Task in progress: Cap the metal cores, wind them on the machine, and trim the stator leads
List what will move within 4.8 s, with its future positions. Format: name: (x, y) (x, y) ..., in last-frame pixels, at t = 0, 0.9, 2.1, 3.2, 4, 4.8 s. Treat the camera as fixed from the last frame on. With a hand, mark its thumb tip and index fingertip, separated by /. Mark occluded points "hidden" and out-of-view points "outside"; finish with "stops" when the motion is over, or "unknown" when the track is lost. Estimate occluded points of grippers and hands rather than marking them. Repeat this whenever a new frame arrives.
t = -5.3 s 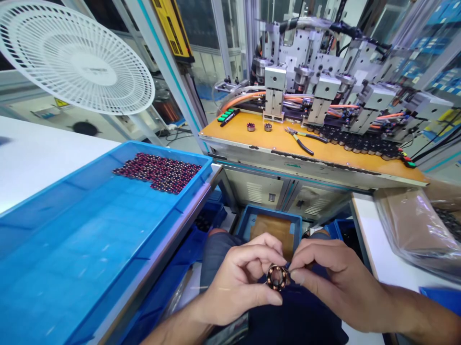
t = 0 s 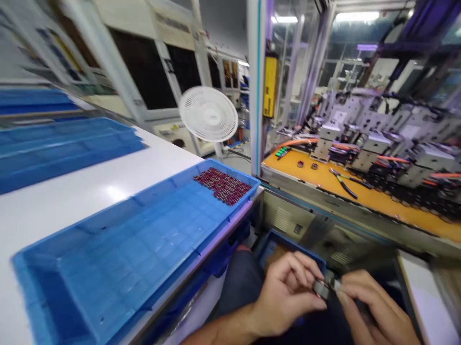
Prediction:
copper-wound stator ring: (322, 288) (335, 273) (326, 278) (298, 260) (312, 265) (310, 267)
green and black cutting pliers: (342, 181) (342, 181) (342, 181) (341, 188) (334, 319) (327, 299)
left hand: (325, 316)/(302, 291) (306, 249)/(307, 248) (323, 289)/(336, 282) (294, 270)/(304, 267) (306, 274)/(318, 272) (305, 278)/(315, 276)

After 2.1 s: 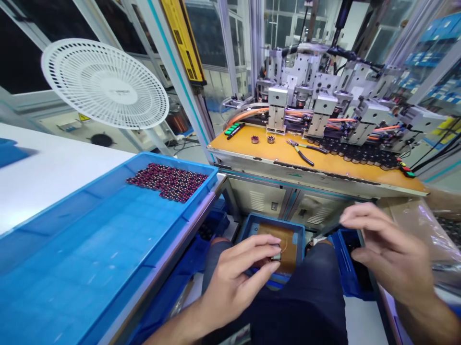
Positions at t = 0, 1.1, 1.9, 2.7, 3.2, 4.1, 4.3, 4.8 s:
copper-wound stator ring: (275, 255) (244, 247) (261, 246) (260, 249) (258, 251) (258, 256) stops
green and black cutting pliers: (301, 151) (299, 157) (291, 284) (289, 265) (299, 274) (282, 284) (282, 284) (293, 265)
left hand: (274, 265)/(283, 257) (242, 257)/(248, 253) (257, 257)/(265, 252) (257, 260)/(263, 257) (253, 263)/(235, 245) (253, 269)/(239, 242) stops
right hand: (330, 252)/(324, 242) (296, 167)/(303, 158) (300, 325)/(291, 270) (290, 292)/(277, 259) (314, 307)/(299, 262) (300, 325)/(288, 270) (302, 327)/(291, 271) (297, 292)/(285, 256)

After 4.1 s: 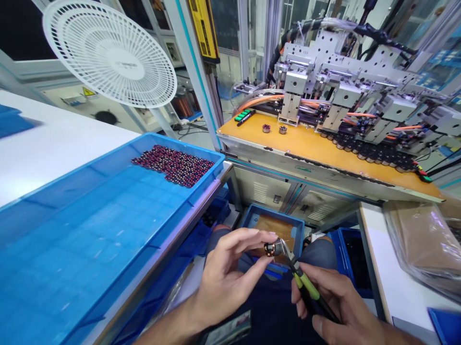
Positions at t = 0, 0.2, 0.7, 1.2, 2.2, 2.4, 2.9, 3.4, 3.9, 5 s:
copper-wound stator ring: (274, 248) (274, 249) (274, 248) (194, 242) (156, 173) hidden hidden hidden hidden hidden
red-wound stator ring: (266, 127) (266, 127) (266, 127) (266, 127) (266, 127) (266, 127) (265, 128) (270, 176) (281, 225) (291, 246)
green and black cutting pliers: (303, 281) (303, 281) (309, 261) (329, 174) (312, 138) (307, 140) (309, 140) (320, 136) (317, 144) (317, 144)
left hand: (265, 261)/(257, 233) (266, 261)/(258, 233) (265, 259)/(259, 232) (193, 246)/(196, 233) (165, 172)/(160, 169) (177, 151)/(167, 139) (273, 120)/(270, 116) (267, 183)/(238, 143) (280, 231)/(261, 195) (296, 255)/(286, 207)
right hand: (316, 322)/(306, 266) (317, 325)/(309, 267) (307, 287)/(297, 251) (324, 187)/(323, 165) (311, 144)/(315, 137) (307, 145)/(311, 141) (307, 145)/(311, 143) (310, 147)/(308, 144) (296, 261)/(291, 272) (305, 253)/(306, 252)

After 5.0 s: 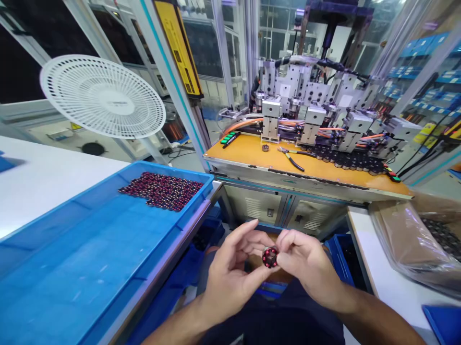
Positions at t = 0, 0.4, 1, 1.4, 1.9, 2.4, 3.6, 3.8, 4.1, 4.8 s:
red-wound stator ring: (270, 257) (274, 257) (281, 275) (289, 296) (279, 279) (280, 284) (273, 288) (274, 290) (273, 289) (280, 271)
left hand: (275, 264)/(257, 221) (278, 286)/(275, 250) (282, 293)/(285, 264) (288, 309)/(294, 293) (280, 296)/(284, 272) (279, 301)/(283, 276) (269, 323)/(280, 283) (267, 320)/(282, 283) (271, 322)/(282, 284) (275, 284)/(280, 268)
right hand: (280, 260)/(284, 260) (293, 260)/(292, 266) (288, 278)/(301, 279) (285, 284)/(287, 273) (280, 272)/(289, 274) (286, 275)/(292, 290) (304, 287)/(296, 282) (293, 294)/(288, 289) (288, 294)/(284, 293) (296, 273)/(290, 281)

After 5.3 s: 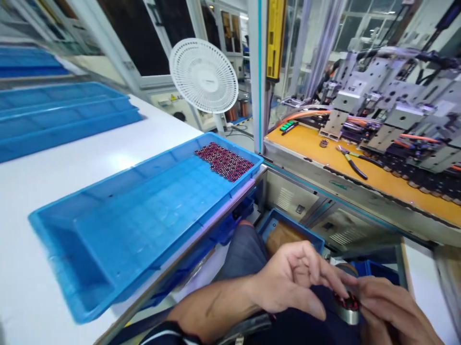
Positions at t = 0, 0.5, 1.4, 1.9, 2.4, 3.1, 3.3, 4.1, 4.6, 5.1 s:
red-wound stator ring: (347, 307) (335, 276) (334, 276) (331, 267) (338, 268) (332, 258) (333, 261) (337, 259) (333, 259) (333, 272)
left hand: (324, 323)/(317, 283) (335, 295)/(336, 275) (321, 326)/(311, 267) (326, 300)/(316, 272) (334, 277)/(338, 273) (330, 276)/(331, 262) (331, 279)/(329, 262) (337, 271)/(353, 255) (331, 268)/(343, 260) (327, 283)/(348, 279)
right hand: (362, 303)/(360, 305) (356, 290)/(352, 292) (354, 286)/(350, 283) (353, 284)/(349, 283) (363, 281)/(358, 285) (340, 273)/(339, 285) (335, 279)/(319, 263) (342, 283)/(347, 266) (369, 275)/(369, 287) (357, 288)/(351, 301)

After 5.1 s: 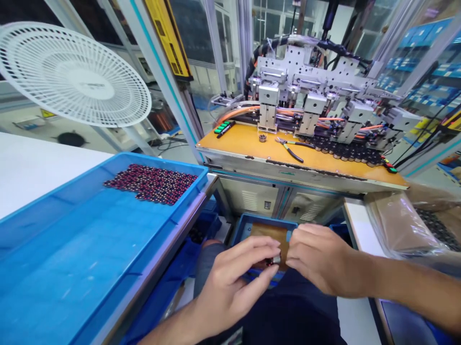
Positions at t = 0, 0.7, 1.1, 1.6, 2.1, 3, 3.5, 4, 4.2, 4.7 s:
red-wound stator ring: (274, 258) (247, 241) (244, 243) (257, 239) (253, 241) (256, 247) (256, 251) (254, 249) (253, 247) (217, 260)
green and black cutting pliers: (290, 149) (288, 148) (301, 162) (291, 275) (283, 270) (290, 277) (284, 278) (285, 274) (286, 264) (298, 152)
left hand: (272, 270)/(283, 259) (243, 249)/(247, 242) (241, 250)/(244, 244) (254, 249)/(262, 243) (251, 252)/(257, 245) (252, 261)/(232, 245) (251, 265)/(234, 246) (249, 264)/(234, 245) (250, 263)/(238, 244) (211, 261)/(216, 249)
right hand: (289, 263)/(293, 275) (282, 156)/(291, 149) (305, 177)/(305, 160) (299, 315)/(291, 264) (292, 304)/(281, 258) (308, 315)/(287, 264) (301, 317)/(282, 265) (293, 315)/(282, 263) (291, 293)/(276, 255) (301, 164)/(299, 148)

